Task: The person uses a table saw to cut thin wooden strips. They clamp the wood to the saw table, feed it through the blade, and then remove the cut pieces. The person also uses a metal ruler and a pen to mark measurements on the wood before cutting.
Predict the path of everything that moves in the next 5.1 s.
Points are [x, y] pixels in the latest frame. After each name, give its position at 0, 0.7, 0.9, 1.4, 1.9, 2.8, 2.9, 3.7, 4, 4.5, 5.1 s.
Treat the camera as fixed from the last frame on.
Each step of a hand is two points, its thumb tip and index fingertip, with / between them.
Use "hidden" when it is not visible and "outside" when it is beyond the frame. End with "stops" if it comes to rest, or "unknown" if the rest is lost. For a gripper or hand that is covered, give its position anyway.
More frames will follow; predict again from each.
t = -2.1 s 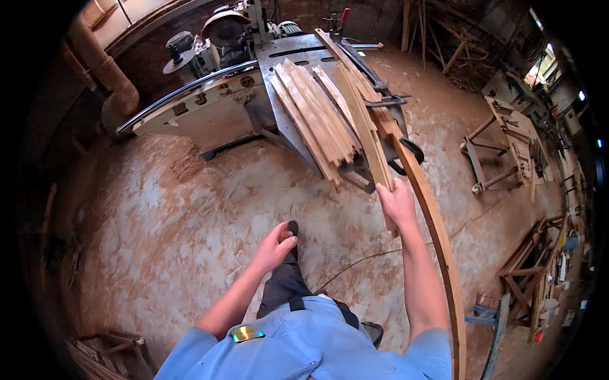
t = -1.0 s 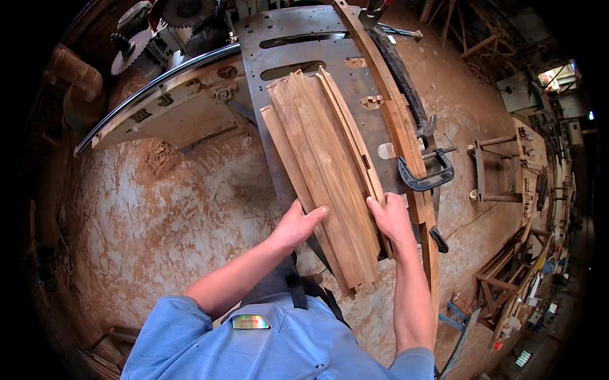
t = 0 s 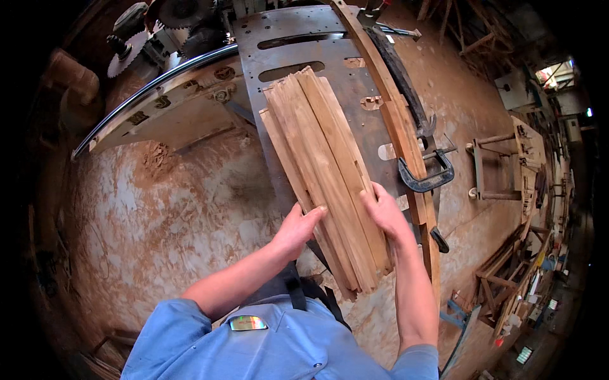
bundle of mortised wooden strips: [325, 176] [324, 210] [321, 230] [330, 269] [363, 377] outside outside outside outside outside outside
single mortised wooden strip: [351, 161] [349, 201] [344, 223] hidden hidden hidden hidden hidden hidden hidden hidden
left hand: [326, 207]/[319, 203] [328, 257]/[318, 240] [315, 282]/[311, 264] [282, 255]/[301, 251] [344, 337]/[354, 324] outside outside outside outside outside outside
right hand: [360, 194]/[368, 187] [364, 236]/[361, 241] [357, 263]/[353, 259] [337, 279]/[336, 260] outside/[372, 369] outside outside outside outside stops

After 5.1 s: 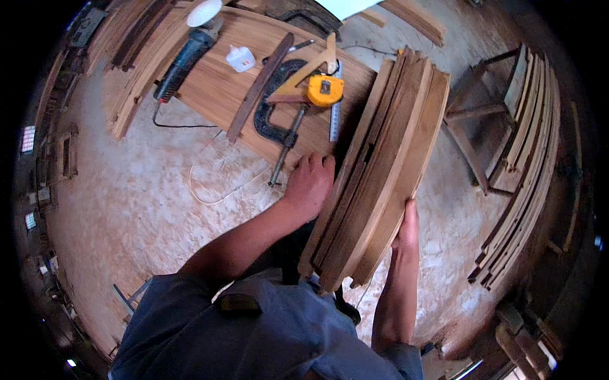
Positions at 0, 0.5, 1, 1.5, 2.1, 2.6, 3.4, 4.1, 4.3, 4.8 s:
bundle of mortised wooden strips: [383, 169] [380, 165] [369, 163] [347, 147] [355, 151] [358, 147] [353, 144] stops
metal ruler square: hidden [330, 156] [328, 128] [320, 106] hidden hidden [267, 236] [160, 241] [134, 242] [112, 193]
black pen: [300, 46] [300, 46] [300, 46] [300, 46] [317, 38] [331, 32] [276, 263] [212, 236] [183, 224] [148, 159]
left hand: [324, 176]/[324, 167] [322, 173]/[318, 166] [322, 159]/[317, 154] [306, 136]/[299, 132] [302, 53]/[302, 54] [320, 40]/[318, 40] [279, 257]/[274, 246] [171, 253]/[175, 247] [147, 251]/[152, 248] [121, 203]/[127, 201]
right hand: [408, 199]/[400, 187] [407, 194]/[402, 181] [384, 181]/[400, 164] [353, 168]/[375, 150] [387, 176]/[406, 166] [384, 186]/[399, 173] [288, 259]/[282, 254] [214, 245]/[218, 249] [185, 231]/[192, 240] [145, 168]/[152, 170]

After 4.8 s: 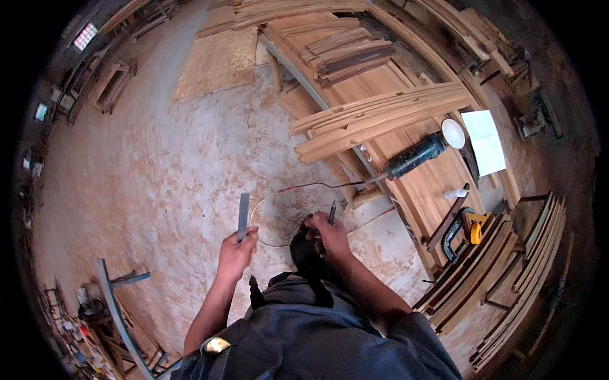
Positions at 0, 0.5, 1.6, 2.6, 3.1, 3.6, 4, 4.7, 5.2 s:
metal ruler square: [244, 215] [285, 140] [305, 133] [318, 143] [315, 144] [224, 144] [309, 235] [471, 273] [507, 254]
black pen: [332, 213] [347, 163] hidden [333, 178] [334, 176] [319, 238] [360, 366] [418, 370] [487, 330]
bundle of long mortised rails: [383, 114] [383, 114] [386, 118] [396, 119] [394, 117] [399, 105] stops
left hand: [254, 235]/[258, 233] [293, 156]/[293, 159] [294, 146]/[292, 150] [309, 163]/[309, 162] [306, 159]/[308, 160] [223, 158]/[227, 159] [296, 241]/[289, 239] [466, 281]/[465, 278] [500, 265]/[501, 254]
right hand: [316, 217]/[313, 219] [330, 165]/[325, 169] [314, 165]/[315, 172] [318, 173]/[320, 177] [325, 173]/[331, 174] [312, 236]/[307, 237] [356, 354]/[349, 353] [412, 364]/[405, 366] [480, 326]/[476, 328]

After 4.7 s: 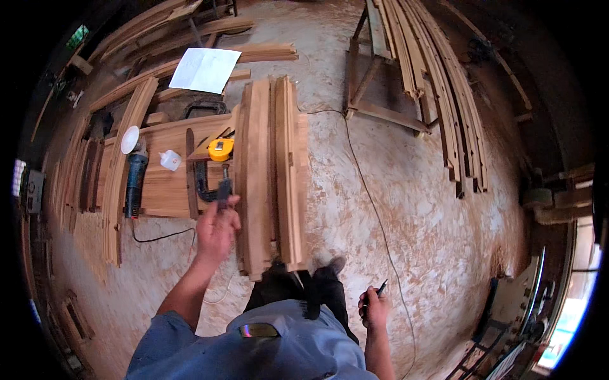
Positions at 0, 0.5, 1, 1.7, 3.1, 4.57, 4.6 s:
metal ruler square: [225, 193] [164, 163] [177, 109] [236, 21] [198, 9] [193, 3] [194, 3]
black pen: [380, 290] [418, 169] [371, 87] [324, 38] outside outside outside
left hand: [223, 208]/[233, 199] [183, 172]/[177, 163] [203, 115]/[195, 110] [247, 22]/[246, 24] [202, 8]/[200, 10] outside/[195, 3] outside/[196, 3]
right hand: [372, 285]/[367, 294] [408, 171]/[407, 179] [365, 92]/[368, 99] [322, 41]/[325, 46] [242, 0]/[245, 3] outside outside

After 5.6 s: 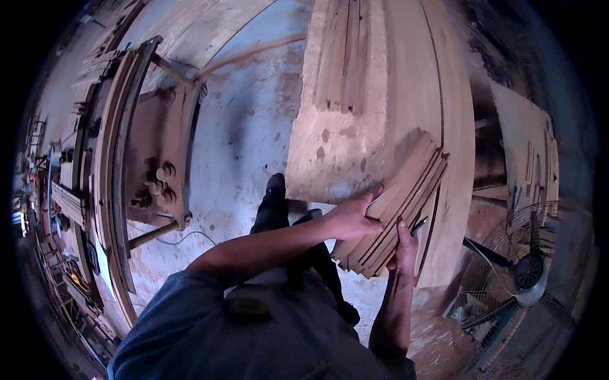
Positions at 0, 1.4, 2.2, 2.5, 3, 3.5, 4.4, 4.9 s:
black pen: [418, 226] [139, 276] [126, 357] [121, 363] [90, 337] [66, 308] [41, 258] [36, 239]
bundle of short grooved wooden strips: [398, 204] [106, 306] [121, 371] [119, 376] [89, 348] [63, 315] [38, 262] [34, 247]
left hand: [378, 231]/[376, 189] [156, 340]/[134, 327] [142, 378]/[140, 379] [133, 379]/outside [99, 351]/[101, 356] [74, 322]/[73, 321] [46, 270]/[44, 268] [39, 251]/[39, 252]
right hand: [401, 221]/[399, 214] [149, 294]/[143, 273] [136, 367]/[131, 361] [129, 372]/[126, 368] [96, 345]/[94, 342] [70, 316]/[68, 310] [43, 264]/[42, 259] [38, 245]/[38, 242]

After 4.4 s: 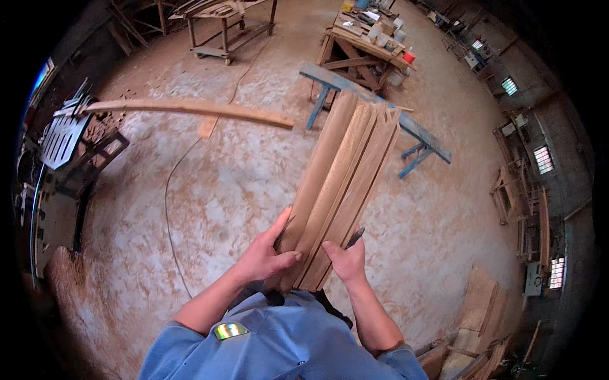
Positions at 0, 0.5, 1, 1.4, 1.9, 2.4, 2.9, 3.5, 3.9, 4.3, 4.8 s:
metal ruler square: hidden hidden hidden [217, 80] [162, 90] [101, 109] [73, 131] [68, 131] [66, 131] [63, 130] [64, 138]
black pen: [355, 237] [363, 108] [298, 58] [233, 54] [169, 72] [109, 88] [77, 119] [64, 138] [67, 145] [61, 135] [67, 104]
bundle of short grooved wooden strips: [338, 190] [340, 84] [269, 53] [213, 65] [157, 85] [102, 101] [76, 129] [66, 149] [68, 156] [59, 144] [60, 144]
left hand: [297, 256]/[289, 206] [330, 121]/[312, 97] [287, 73]/[257, 71] [237, 71]/[213, 79] [176, 77]/[161, 89] [112, 95]/[104, 110] [78, 119]/[76, 133] [64, 145]/[65, 156] [65, 160]/[66, 169] [64, 129]/[61, 134] [63, 137]/[62, 143]
right hand: [322, 239]/[337, 216] [343, 112]/[346, 105] [286, 70]/[282, 67] [232, 63]/[225, 64] [168, 75]/[163, 80] [107, 90]/[107, 97] [75, 119]/[79, 126] [63, 142]/[67, 143] [65, 148]/[69, 147] [59, 137]/[64, 136] [67, 107]/[69, 106]

